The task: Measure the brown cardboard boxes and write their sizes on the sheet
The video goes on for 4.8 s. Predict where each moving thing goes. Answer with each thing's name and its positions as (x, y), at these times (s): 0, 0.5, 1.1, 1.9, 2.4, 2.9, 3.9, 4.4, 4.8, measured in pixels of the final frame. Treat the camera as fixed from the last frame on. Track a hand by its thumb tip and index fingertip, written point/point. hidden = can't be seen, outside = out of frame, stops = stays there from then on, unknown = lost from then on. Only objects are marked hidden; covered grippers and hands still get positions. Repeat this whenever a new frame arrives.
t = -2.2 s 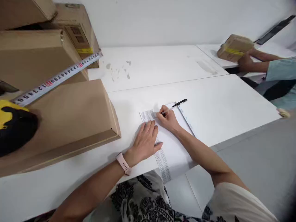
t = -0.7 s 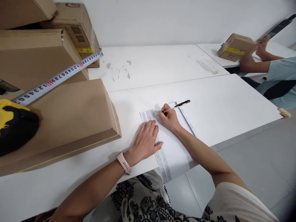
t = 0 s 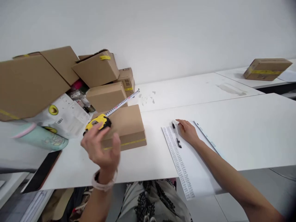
yellow and black tape measure: (98, 123) (94, 122) (76, 126) (76, 127) (75, 128) (69, 166) (139, 174) (124, 181) (123, 182)
left hand: (116, 136)/(109, 129) (91, 124)/(84, 119) (65, 119)/(72, 122) (64, 122)/(67, 126) (63, 123)/(68, 127) (35, 180)/(56, 169) (122, 182)/(143, 176) (108, 188)/(128, 184) (106, 187)/(127, 181)
right hand: (181, 126)/(175, 121) (180, 125)/(176, 121) (161, 119)/(156, 116) (134, 127)/(132, 118) (134, 127)/(132, 119) (132, 107)/(130, 99) (124, 109)/(124, 110) stops

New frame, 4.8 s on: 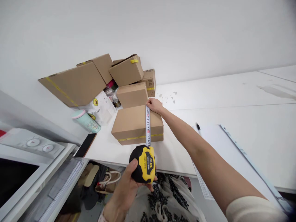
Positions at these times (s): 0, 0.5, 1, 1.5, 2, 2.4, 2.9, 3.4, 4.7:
yellow and black tape measure: (143, 164) (113, 153) (103, 140) (142, 156) (152, 160) (159, 165) (159, 166) (155, 144) (138, 107)
brown cardboard box with yellow tape: (138, 125) (138, 125) (143, 121) (143, 117) stops
black and clear pen: (199, 128) (199, 128) (199, 128) hidden hidden hidden hidden hidden (216, 127)
left hand: (137, 157)/(150, 160) (117, 158)/(113, 144) (93, 146)/(104, 128) (139, 149)/(148, 145) (150, 149)/(159, 152) (156, 155)/(167, 160) (161, 162)/(166, 162) (166, 156)/(152, 127) (204, 153)/(200, 139)
right hand: (147, 103)/(147, 105) (169, 124)/(166, 120) (165, 120)/(168, 106) (164, 101)/(162, 95) (153, 97)/(152, 102) (152, 100)/(152, 102) (153, 97)/(153, 98) (170, 131)/(157, 126) (205, 117)/(198, 124)

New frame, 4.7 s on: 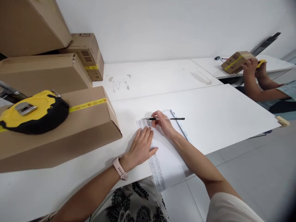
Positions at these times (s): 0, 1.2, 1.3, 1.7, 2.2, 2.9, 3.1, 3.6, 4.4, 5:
right hand: (157, 110)/(152, 117) (150, 122)/(155, 125) stops

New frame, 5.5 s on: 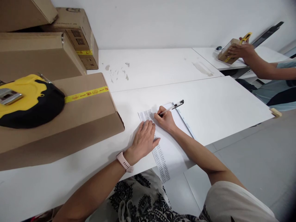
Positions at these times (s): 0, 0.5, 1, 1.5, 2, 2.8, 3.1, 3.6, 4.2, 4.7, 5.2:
yellow and black tape measure: (28, 102) (28, 102) (28, 102) (28, 102) (28, 102) (28, 102) (35, 104) hidden outside (64, 126) (115, 119)
brown cardboard box with yellow tape: (62, 120) (62, 120) (62, 120) (62, 120) (62, 120) (62, 120) (62, 120) (62, 120) (64, 153) (82, 201) (82, 201)
black and clear pen: (171, 108) (172, 108) (172, 107) (172, 108) (172, 108) (148, 120) stops
left hand: (160, 137)/(154, 124) (160, 137)/(155, 124) (160, 137)/(154, 124) (160, 137)/(156, 124) (160, 137)/(156, 124) (143, 150)/(146, 140) (50, 113)/outside unknown
right hand: (155, 115)/(160, 117) (155, 114)/(160, 116) (155, 114)/(160, 116) (155, 114)/(160, 116) (155, 113)/(160, 116) (165, 108)/(158, 100) (162, 105)/(160, 98) (145, 121)/(138, 117) (120, 129)/(123, 104) (141, 113)/(134, 105) (133, 160)/(141, 113)

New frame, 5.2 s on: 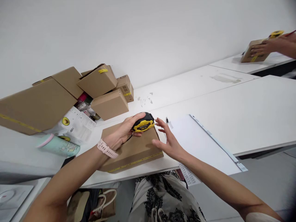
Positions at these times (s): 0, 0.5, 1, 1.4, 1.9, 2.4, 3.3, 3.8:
yellow and black tape measure: (143, 123) (142, 122) (141, 122) (139, 123) (132, 126) (131, 128) (123, 132) (124, 131)
brown cardboard box with yellow tape: (132, 147) (129, 146) (127, 147) (124, 150) (116, 162) (112, 163) (105, 173) (111, 167)
left hand: (146, 112)/(148, 117) (142, 112)/(145, 117) (144, 112)/(146, 118) (141, 113)/(143, 120) (132, 117)/(134, 125) (127, 120)/(131, 122) (117, 124)/(123, 128) (121, 122)/(125, 125)
right hand: (152, 140)/(156, 118) (143, 142)/(156, 116) (147, 137)/(152, 119) (149, 136)/(146, 123) (144, 135)/(142, 127) (140, 135)/(139, 129) (131, 136)/(127, 126) (131, 137)/(133, 121)

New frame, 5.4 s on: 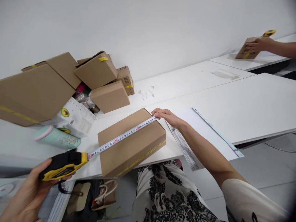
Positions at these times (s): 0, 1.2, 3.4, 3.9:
brown cardboard box with yellow tape: (132, 143) (134, 141) (128, 137) (129, 137)
right hand: (154, 115)/(157, 120) (144, 118)/(140, 112) (150, 154)/(150, 138) (147, 105)/(142, 102)

